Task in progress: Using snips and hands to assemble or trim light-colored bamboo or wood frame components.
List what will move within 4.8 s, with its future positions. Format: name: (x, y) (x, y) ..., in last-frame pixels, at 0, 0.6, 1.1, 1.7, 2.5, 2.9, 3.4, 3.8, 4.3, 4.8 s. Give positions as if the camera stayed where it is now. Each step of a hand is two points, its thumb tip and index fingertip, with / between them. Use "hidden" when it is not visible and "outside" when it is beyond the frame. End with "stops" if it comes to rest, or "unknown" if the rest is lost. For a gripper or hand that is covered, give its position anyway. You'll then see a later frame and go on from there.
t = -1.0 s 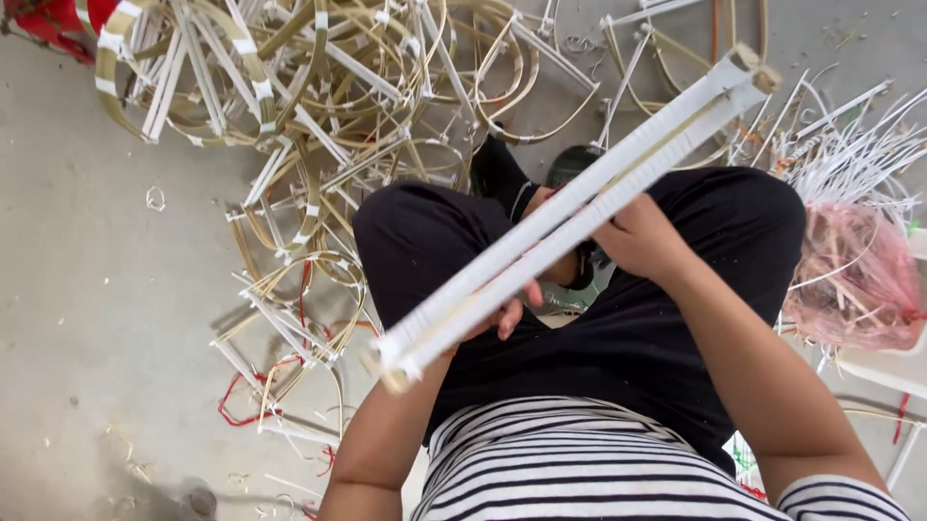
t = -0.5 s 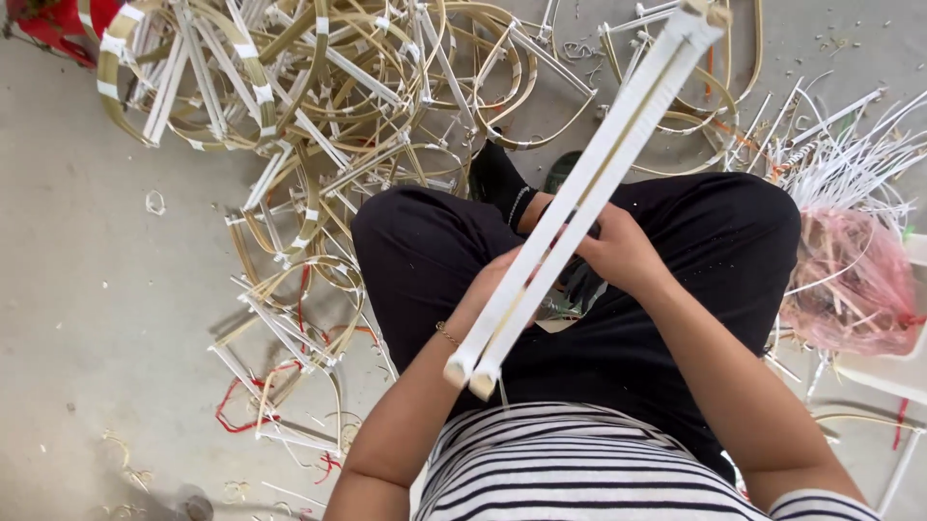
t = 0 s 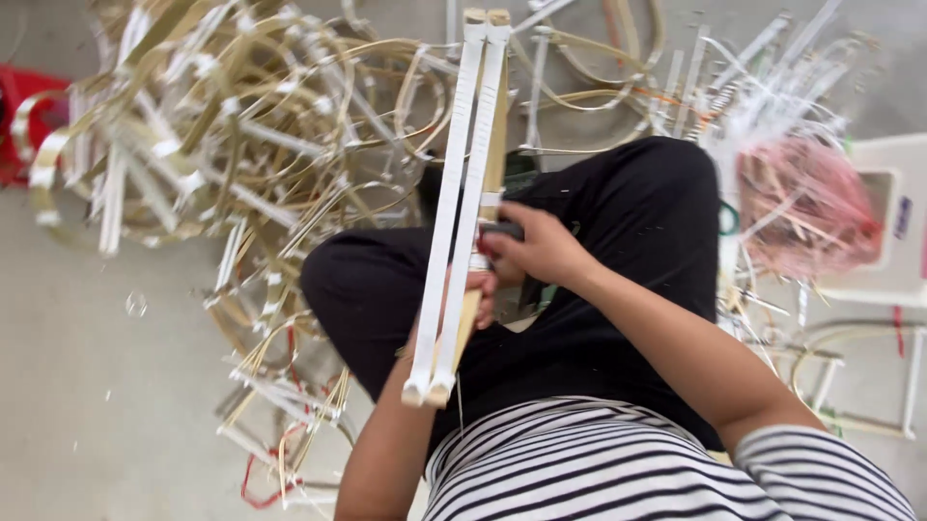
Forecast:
D-shaped bamboo frame with white crossbars: (463, 210) (491, 216) (522, 305) (523, 299) (626, 269) (626, 284) (523, 221) (137, 70) stops
black-handled snips: (501, 233) (639, 208) (761, 186) stops
left hand: (470, 271)/(484, 274) (428, 239)/(430, 194) (497, 315)/(492, 271) (490, 316)/(485, 280) (597, 267)/(590, 212) (620, 285)/(612, 240) (420, 233)/(415, 221) (364, 217)/(332, 195) (479, 237)/(466, 231) (473, 235)/(466, 228)
right hand: (493, 249)/(491, 226) (668, 174)/(681, 124) (563, 296)/(549, 253) (568, 295)/(558, 267) (660, 254)/(632, 219) (644, 279)/(628, 235) (640, 221)/(645, 153) (536, 233)/(530, 211) (525, 179)/(534, 170) (529, 139)/(537, 117)

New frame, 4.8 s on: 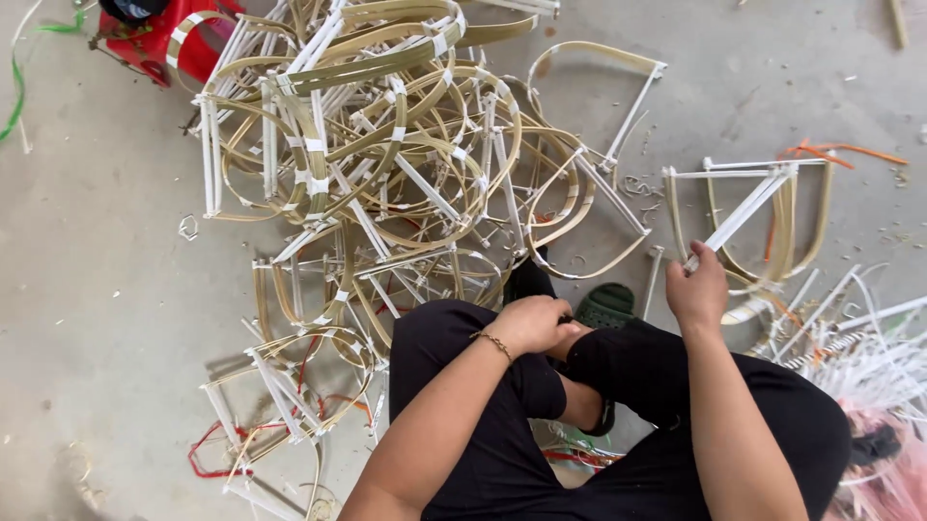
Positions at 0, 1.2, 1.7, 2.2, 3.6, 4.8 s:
D-shaped bamboo frame with white crossbars: (742, 239) (643, 446) (640, 465) (555, 498) (620, 509) outside
red-handled pliers: hidden hidden hidden hidden (693, 518) outside
left hand: (574, 330)/(566, 314) (556, 361)/(559, 320) (556, 357)/(568, 317) outside (603, 368)/(643, 349) (677, 501)/(699, 497)
right hand: (674, 264)/(692, 246) (782, 516)/(771, 481) outside (687, 495)/(676, 520) (702, 492)/(720, 485) outside

